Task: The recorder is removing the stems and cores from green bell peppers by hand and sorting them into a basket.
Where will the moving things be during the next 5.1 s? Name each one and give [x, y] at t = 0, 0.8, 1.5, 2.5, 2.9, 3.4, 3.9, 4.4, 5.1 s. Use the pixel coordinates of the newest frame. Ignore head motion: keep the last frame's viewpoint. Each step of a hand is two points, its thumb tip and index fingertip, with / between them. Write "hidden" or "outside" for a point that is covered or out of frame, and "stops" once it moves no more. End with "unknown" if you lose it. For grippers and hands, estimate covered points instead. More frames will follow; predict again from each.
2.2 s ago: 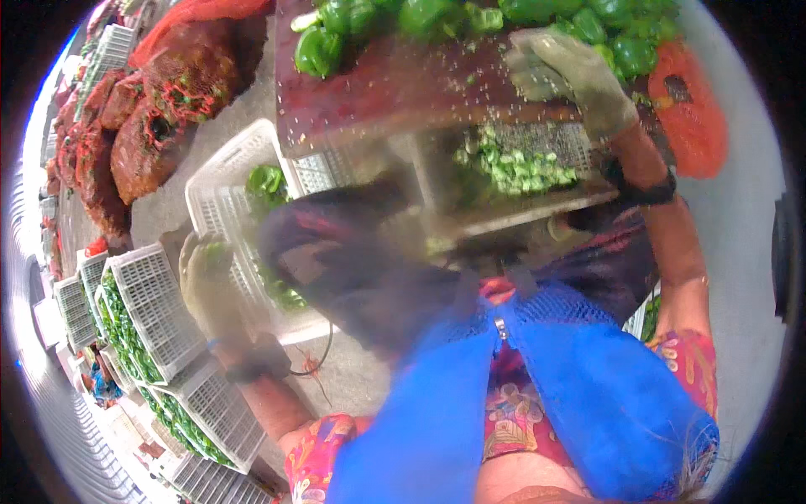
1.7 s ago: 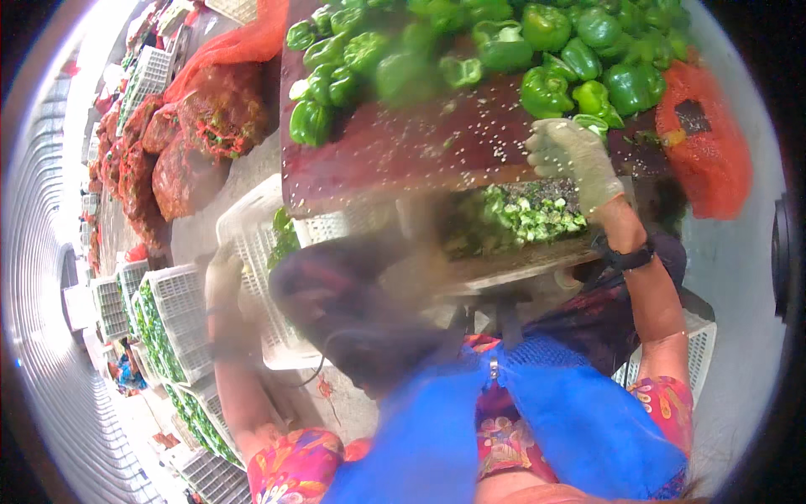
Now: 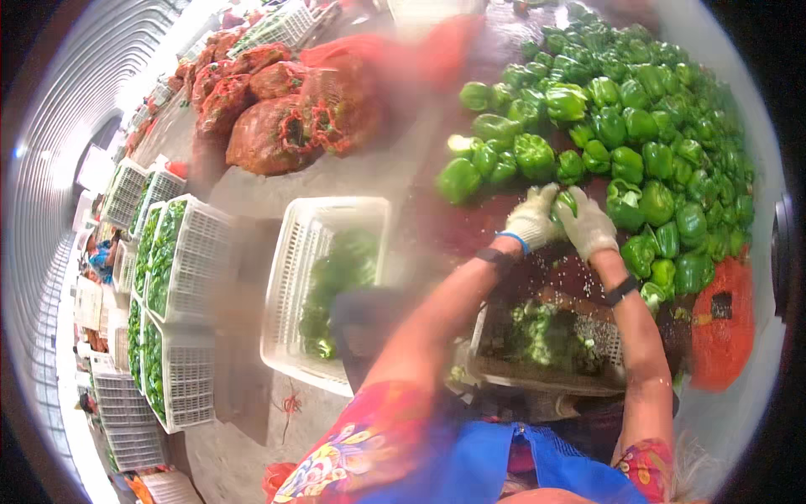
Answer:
green bell pepper: [563, 205] [567, 236] [572, 229] [589, 211] [516, 212] [517, 228] [508, 233] [546, 238] [546, 238]
left hand: [556, 218]/[547, 180] [552, 254]/[551, 229] [561, 276]/[565, 268] [575, 230]/[569, 221] [542, 232]/[542, 228] [524, 236]/[504, 226] [511, 243]/[509, 223] [516, 227]/[520, 239] [529, 270]/[534, 267]
right hand: [556, 199]/[569, 181] [580, 232]/[600, 217] [571, 241]/[585, 248] [609, 211]/[597, 215] [541, 215]/[535, 205] [531, 221]/[535, 224] [524, 224]/[523, 197] [535, 246]/[533, 228] [547, 271]/[549, 244]

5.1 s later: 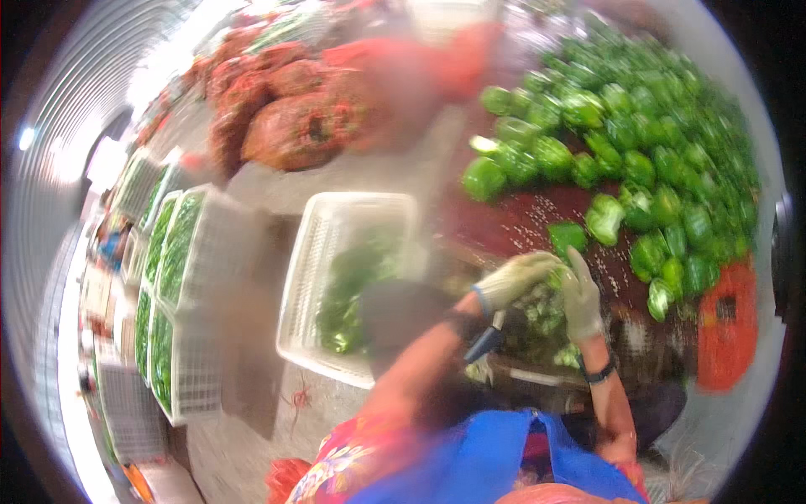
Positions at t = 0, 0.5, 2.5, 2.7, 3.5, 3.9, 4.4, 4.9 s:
green bell pepper: [567, 237] [567, 237] [603, 205] [600, 206] [590, 211] [590, 209] [588, 219] [586, 215]
left hand: [553, 266]/[557, 265] [566, 291]/[573, 292] [597, 234]/[599, 220] [609, 213]/[606, 207] [587, 228]/[586, 218] [587, 229]/[588, 214] [584, 241]/[588, 227] [584, 241]/[587, 232]
right hand: [569, 268]/[571, 244] [592, 286]/[568, 291] [610, 222]/[613, 215] [610, 212]/[614, 207] [594, 211]/[596, 216] [597, 211]/[598, 220] [598, 224]/[599, 225] [594, 216]/[601, 221]

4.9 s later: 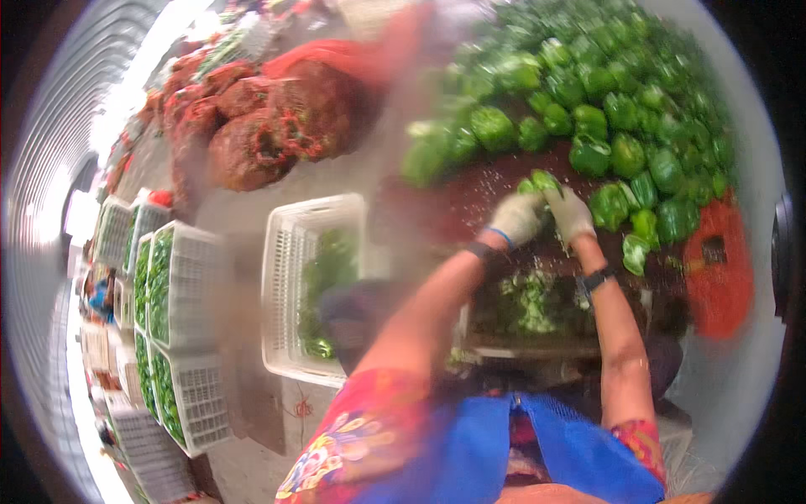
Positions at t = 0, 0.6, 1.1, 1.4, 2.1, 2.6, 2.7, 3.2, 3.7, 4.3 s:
green bell pepper: [539, 184] [544, 189] [553, 200] [525, 187] hidden hidden hidden hidden hidden hidden
green bell pepper: [423, 164] [423, 164] [423, 164] [423, 164] [426, 154] [489, 202] [500, 207] [512, 207] [549, 208] [545, 207]
left hand: [541, 210]/[543, 201] [530, 223]/[525, 208] [550, 201]/[549, 191] [505, 188]/[498, 163] [436, 169]/[412, 142] [503, 203]/[481, 192] [508, 206]/[489, 193] [526, 208]/[512, 197] [551, 212]/[532, 195] [514, 189]/[534, 189]
right hand: [547, 183]/[558, 187] [558, 183]/[549, 185] [567, 215]/[557, 197] [555, 218]/[551, 191] [497, 233]/[492, 219] [503, 212]/[516, 200] [507, 220]/[526, 196] [522, 220]/[538, 198] [555, 211]/[569, 193] [583, 199]/[565, 192]

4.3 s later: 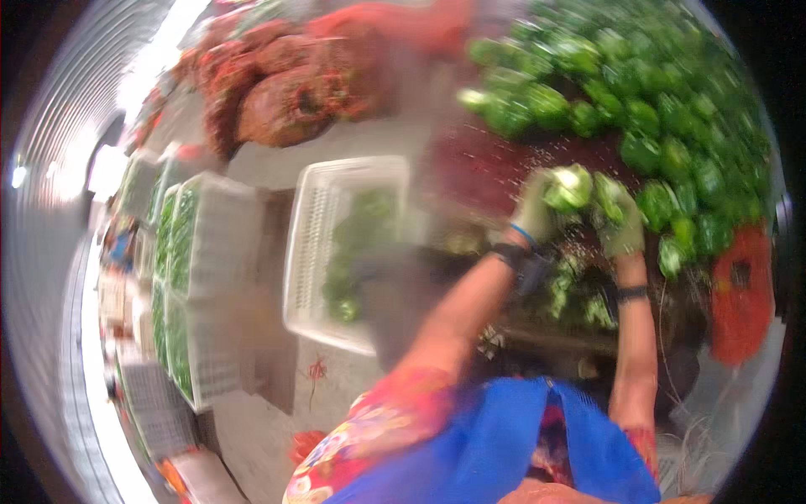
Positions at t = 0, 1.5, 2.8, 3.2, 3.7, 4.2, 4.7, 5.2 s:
green bell pepper: [582, 190] [588, 201] [589, 191] [551, 174] [566, 157] [554, 156] [560, 177] [631, 171]
left hand: [552, 167]/[572, 170] [587, 193]/[583, 185] [553, 183]/[537, 163] [540, 190]/[531, 176] [550, 179]/[540, 163] [532, 165]/[539, 158] [507, 182]/[511, 165] [570, 178]/[571, 144]
right hand: [622, 187]/[603, 177] [599, 201]/[597, 179] [601, 194]/[595, 186] [567, 171]/[558, 164] [570, 163]/[565, 155] [570, 162]/[564, 163] [573, 169]/[570, 166] [633, 177]/[639, 164]

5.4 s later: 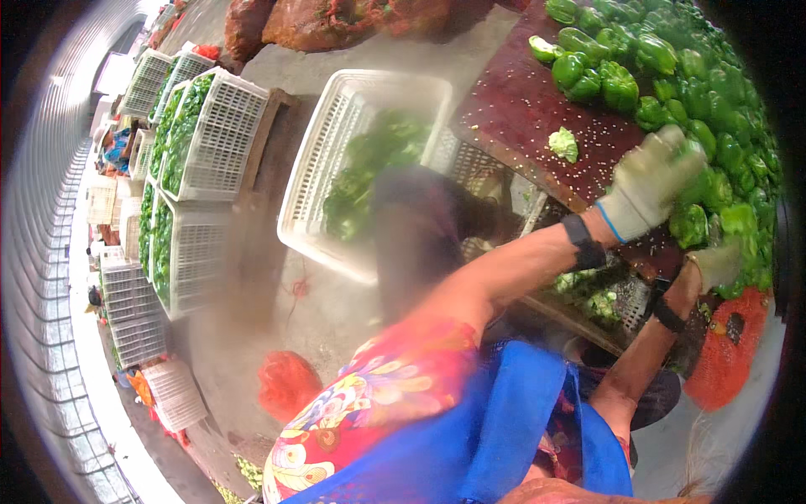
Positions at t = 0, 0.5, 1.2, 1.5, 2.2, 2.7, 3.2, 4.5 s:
green bell pepper: [715, 208] [380, 94] hidden hidden hidden hidden hidden hidden
green bell pepper: [577, 77] [577, 77] [572, 79] [607, 126] [628, 165] [641, 147] [645, 150] [643, 157]
left hand: [669, 187]/[695, 160] [374, 140]/[385, 98] [594, 67]/[579, 66] [603, 129]/[592, 103] [614, 169]/[618, 148] [629, 163]/[632, 154] [639, 172]/[637, 159] [625, 119]/[632, 128]
right hand: [713, 221]/[725, 213] [404, 113]/[406, 98] [617, 143]/[614, 139] [611, 138]/[633, 131] [638, 152]/[640, 166] [638, 150]/[636, 165] [643, 147]/[641, 161] [636, 171]/[641, 153]

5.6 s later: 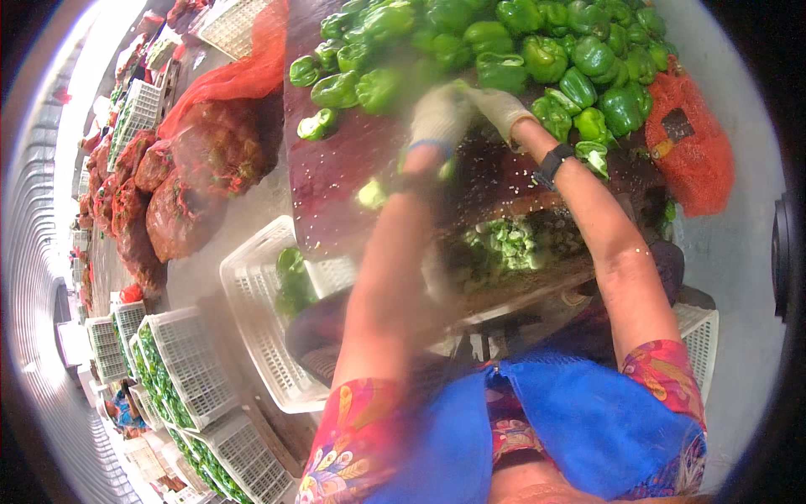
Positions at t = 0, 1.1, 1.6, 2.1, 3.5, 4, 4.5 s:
green bell pepper: hidden [456, 119] [487, 128] [346, 178] hidden hidden hidden
green bell pepper: [380, 89] [380, 89] [380, 89] hidden [377, 84] [439, 142] [451, 156]
left hand: [469, 98]/[463, 94] [487, 201]/[484, 175] [435, 147]/[435, 147] [296, 225]/[290, 203] [403, 81]/[380, 77] [452, 155]/[428, 127] [445, 161]/[417, 131]
right hand: [467, 86]/[478, 94] [460, 104]/[472, 103] [490, 116]/[486, 108] [342, 162]/[341, 149] [493, 164]/[488, 140] [456, 145]/[461, 108] [489, 143]/[491, 121]

